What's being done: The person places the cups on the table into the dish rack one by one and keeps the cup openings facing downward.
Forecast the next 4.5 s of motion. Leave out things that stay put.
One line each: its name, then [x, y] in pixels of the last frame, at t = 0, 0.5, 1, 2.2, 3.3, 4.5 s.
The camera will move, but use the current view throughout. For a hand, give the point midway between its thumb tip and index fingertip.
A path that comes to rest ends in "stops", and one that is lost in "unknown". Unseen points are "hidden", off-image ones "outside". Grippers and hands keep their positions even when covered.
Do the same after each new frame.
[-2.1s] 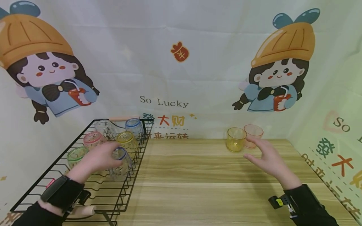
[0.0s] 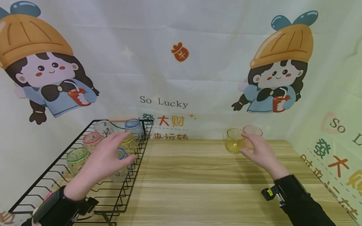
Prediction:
left hand: [133, 141] [135, 141] [140, 141] [157, 145] [166, 149] [175, 148]
right hand: [233, 140] [230, 138] [229, 138] [225, 138] stops

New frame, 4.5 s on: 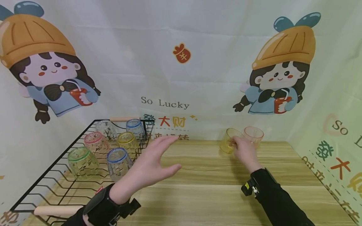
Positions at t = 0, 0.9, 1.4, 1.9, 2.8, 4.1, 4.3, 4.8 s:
yellow translucent cup: [230, 141] [219, 134] [215, 129] [213, 126] [213, 129] [203, 138] stops
left hand: [176, 148] [179, 146] [180, 144] [180, 141] [180, 139] [186, 139] stops
right hand: [225, 140] [216, 137] [214, 134] [215, 133] [218, 139] [208, 146] stops

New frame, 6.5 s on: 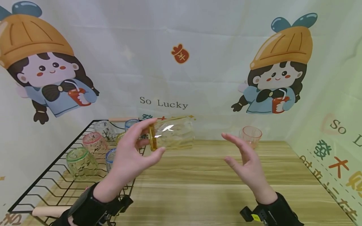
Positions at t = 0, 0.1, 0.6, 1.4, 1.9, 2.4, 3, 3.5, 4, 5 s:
yellow translucent cup: [172, 133] [170, 133] [163, 134] [154, 138] [144, 139] [134, 141] [119, 143] [112, 146] [97, 149] [76, 165]
left hand: [158, 133] [158, 133] [151, 133] [143, 135] [134, 135] [126, 136] [116, 138] [107, 139] [92, 142] [75, 156]
right hand: [217, 144] [218, 144] [221, 145] [227, 147] [229, 149] [233, 150] [235, 150] [237, 150] stops

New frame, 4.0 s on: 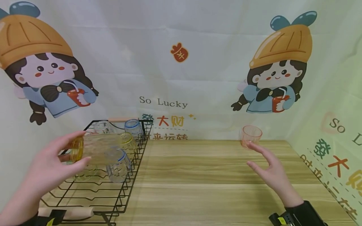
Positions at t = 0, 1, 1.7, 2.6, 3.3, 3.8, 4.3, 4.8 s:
yellow translucent cup: [96, 149] [76, 166] [74, 179] [67, 187] [64, 188] [67, 187] [68, 186] [69, 189]
left hand: [92, 142] [75, 156] [78, 166] [68, 174] [66, 176] [70, 174] [71, 173] [71, 167]
right hand: [239, 150] [239, 151] [240, 151] [242, 146] [244, 144] stops

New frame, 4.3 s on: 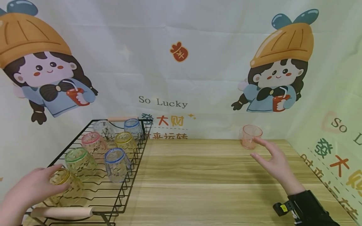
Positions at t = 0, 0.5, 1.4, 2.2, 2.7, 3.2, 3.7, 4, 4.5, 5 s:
left hand: [70, 172] [70, 167] [75, 155] [82, 151] [87, 150] [90, 149] [93, 147] [98, 147] [106, 149] [112, 152]
right hand: [243, 144] [243, 143] [245, 141] [244, 136] [243, 135] [242, 135] [241, 134] [240, 135] stops

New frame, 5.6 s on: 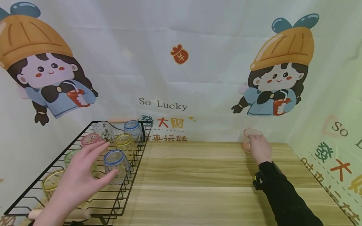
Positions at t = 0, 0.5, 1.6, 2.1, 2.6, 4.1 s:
pink translucent cup: [252, 140] [252, 140] [239, 136] [230, 133] [222, 129] [205, 132]
left hand: [115, 154] [121, 152] [134, 146] [138, 143] [144, 142] [164, 143]
right hand: [238, 139] [241, 139] [237, 138] [229, 135] [223, 134] [211, 142]

